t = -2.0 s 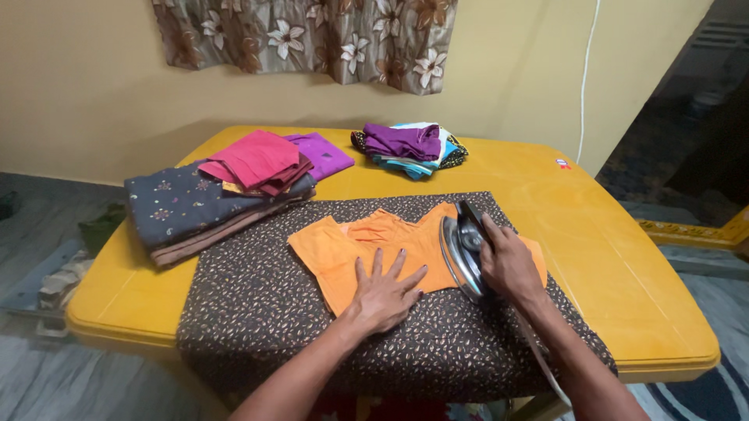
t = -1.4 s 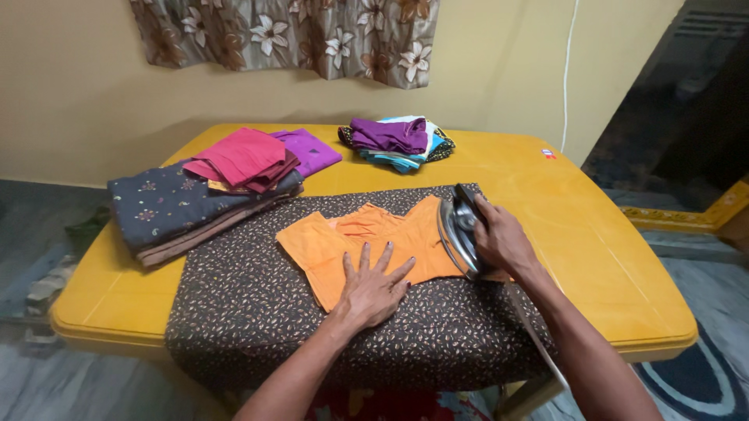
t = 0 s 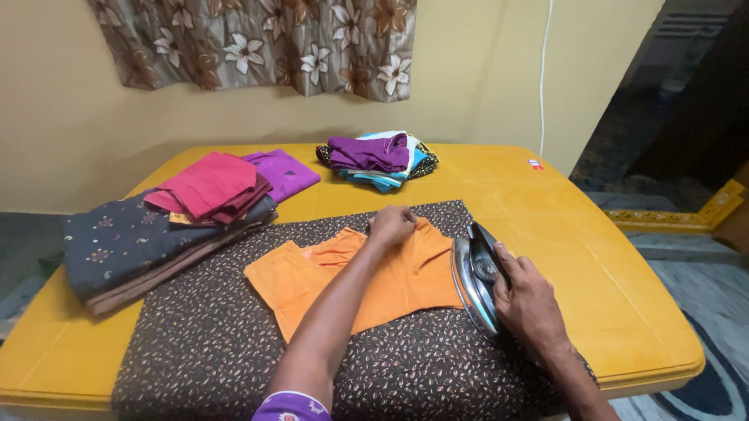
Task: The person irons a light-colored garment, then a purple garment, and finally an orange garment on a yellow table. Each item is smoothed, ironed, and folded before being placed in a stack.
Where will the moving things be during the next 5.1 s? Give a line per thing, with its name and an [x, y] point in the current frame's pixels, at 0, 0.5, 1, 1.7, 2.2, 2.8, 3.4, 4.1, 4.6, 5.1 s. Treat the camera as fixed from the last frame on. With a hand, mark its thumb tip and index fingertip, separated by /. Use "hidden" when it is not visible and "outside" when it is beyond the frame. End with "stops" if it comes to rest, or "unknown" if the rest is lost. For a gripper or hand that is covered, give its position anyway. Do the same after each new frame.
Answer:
black and silver iron: [480, 276] [482, 275] [432, 255] [432, 264] [427, 247] [492, 276] [411, 261] [422, 294] [343, 291] [377, 310]
orange blouse: [386, 275] [382, 277] [380, 276] [374, 279] [374, 281] [379, 282] [355, 261] stops
left hand: [412, 226]/[410, 218] [388, 215]/[390, 206] [387, 214]/[389, 211] [394, 221]/[394, 218] [397, 226]/[398, 220] [382, 217]/[381, 209] [373, 333]/[374, 299] [341, 351]/[341, 331] [341, 350]/[333, 339] [329, 344]/[323, 336]
right hand: [497, 276]/[499, 242] [500, 266]/[502, 235] [448, 251]/[442, 222] [452, 259]/[450, 230] [443, 245]/[445, 218] [509, 272]/[511, 243] [431, 255]/[430, 223] [450, 288]/[434, 259] [366, 281]/[345, 260] [397, 298]/[379, 275]

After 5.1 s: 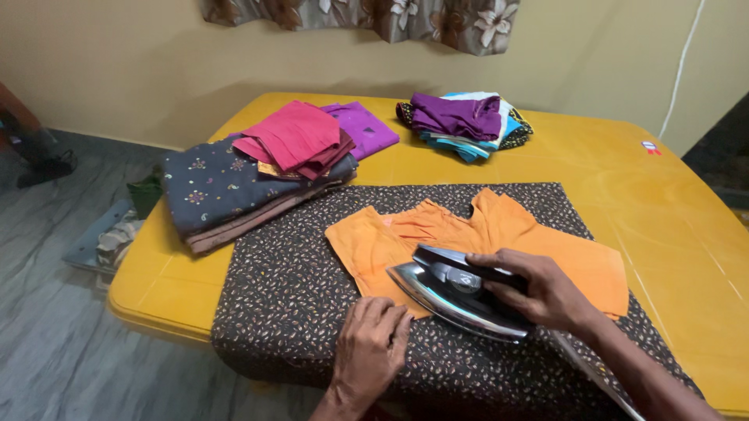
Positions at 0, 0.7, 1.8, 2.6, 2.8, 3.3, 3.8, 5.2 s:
black and silver iron: [461, 292] [445, 261] [526, 275] [533, 250] [567, 281] [576, 233] [608, 307] [510, 215]
left hand: [408, 318]/[402, 309] [408, 284]/[402, 262] [431, 292]/[412, 253] [429, 295]/[412, 256] [428, 296]/[411, 257] [426, 294]/[412, 253] [427, 297]/[413, 255] [431, 291]/[416, 253]
right hand: [485, 284]/[467, 256] [465, 257]/[460, 226] [547, 272]/[548, 240] [553, 241]/[556, 214] [592, 275]/[595, 245] [598, 225]/[603, 202] [641, 304]/[650, 273] [532, 207]/[533, 184]

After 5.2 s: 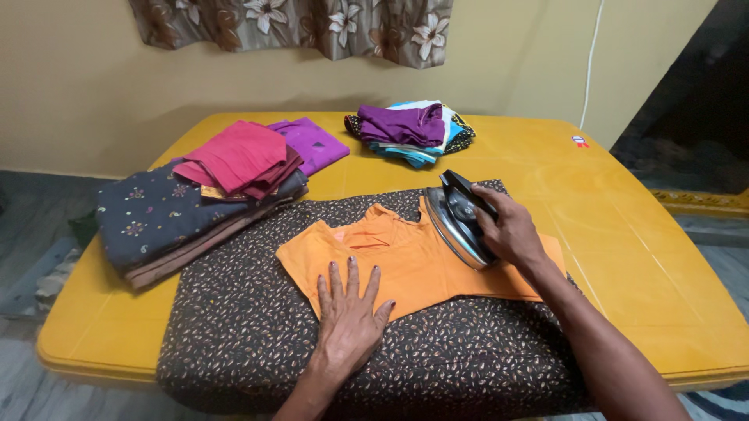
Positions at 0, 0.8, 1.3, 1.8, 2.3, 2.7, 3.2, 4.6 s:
black and silver iron: [460, 219] [399, 254] [477, 288] [549, 250] [607, 228] [707, 262] [698, 266] [693, 268]
left hand: [391, 301]/[374, 266] [367, 314]/[350, 290] [360, 315]/[350, 291] [357, 314]/[346, 292] [355, 314]/[345, 291] [353, 315]/[344, 291] [353, 315]/[343, 291] [329, 349]/[336, 314]
right hand: [478, 210]/[478, 187] [417, 243]/[406, 216] [501, 277]/[489, 247] [568, 244]/[577, 222] [625, 231]/[633, 221] [696, 281]/[747, 263] [679, 292]/[740, 277] [548, 300]/[528, 274]

